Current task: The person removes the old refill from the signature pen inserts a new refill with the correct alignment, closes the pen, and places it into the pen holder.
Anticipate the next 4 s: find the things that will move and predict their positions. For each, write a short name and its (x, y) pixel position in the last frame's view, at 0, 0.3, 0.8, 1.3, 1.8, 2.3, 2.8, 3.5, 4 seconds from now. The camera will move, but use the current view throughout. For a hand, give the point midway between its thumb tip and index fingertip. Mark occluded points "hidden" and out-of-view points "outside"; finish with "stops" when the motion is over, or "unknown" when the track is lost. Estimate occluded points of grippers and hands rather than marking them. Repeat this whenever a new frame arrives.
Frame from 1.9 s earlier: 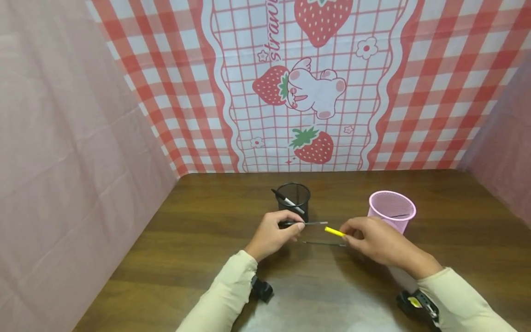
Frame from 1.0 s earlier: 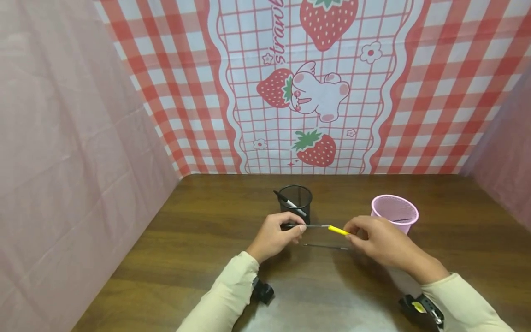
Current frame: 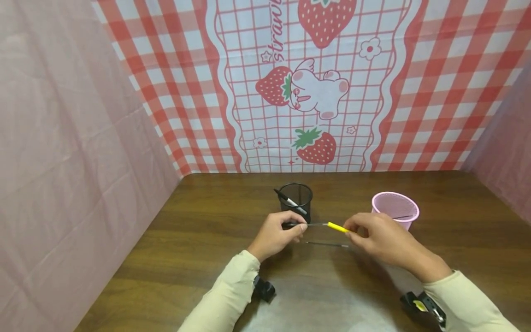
yellow pen barrel: (341, 229) (340, 228) (337, 229) (334, 230) (331, 230) (330, 230) stops
right hand: (348, 233) (348, 233) (345, 232) (342, 233) (338, 233) (337, 233) (335, 232) stops

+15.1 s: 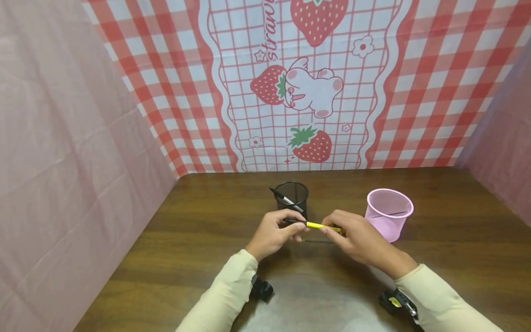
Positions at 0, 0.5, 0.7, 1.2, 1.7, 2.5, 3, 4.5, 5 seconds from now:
yellow pen barrel: (319, 226) (321, 226) (320, 225) (318, 226) (320, 225) (318, 226) (316, 227) (313, 232) (307, 226)
black pen grip with refill: (295, 220) (294, 221) (295, 220) (294, 221) (294, 221) (295, 221) (295, 217) (294, 210) (288, 203)
left hand: (309, 223) (309, 223) (309, 222) (308, 223) (309, 223) (309, 223) (310, 221) (308, 216) (303, 209)

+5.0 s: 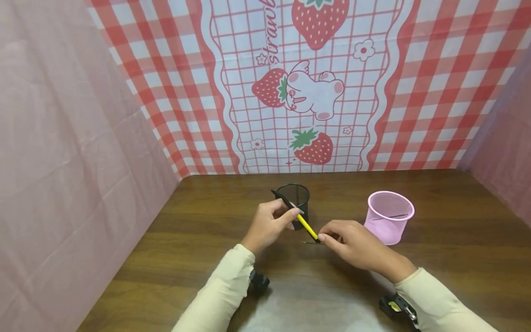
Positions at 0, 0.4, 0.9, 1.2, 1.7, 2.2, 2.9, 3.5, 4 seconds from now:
yellow pen barrel: (308, 229) (303, 217) (296, 205) (294, 198) (288, 191) (286, 196) (295, 205) (297, 209) (298, 214)
black pen grip with refill: (289, 206) (286, 195) (278, 186) (276, 182) (269, 175) (269, 181) (281, 190) (284, 195) (287, 200)
left hand: (304, 211) (299, 201) (292, 192) (289, 187) (284, 179) (283, 185) (293, 194) (295, 198) (296, 200)

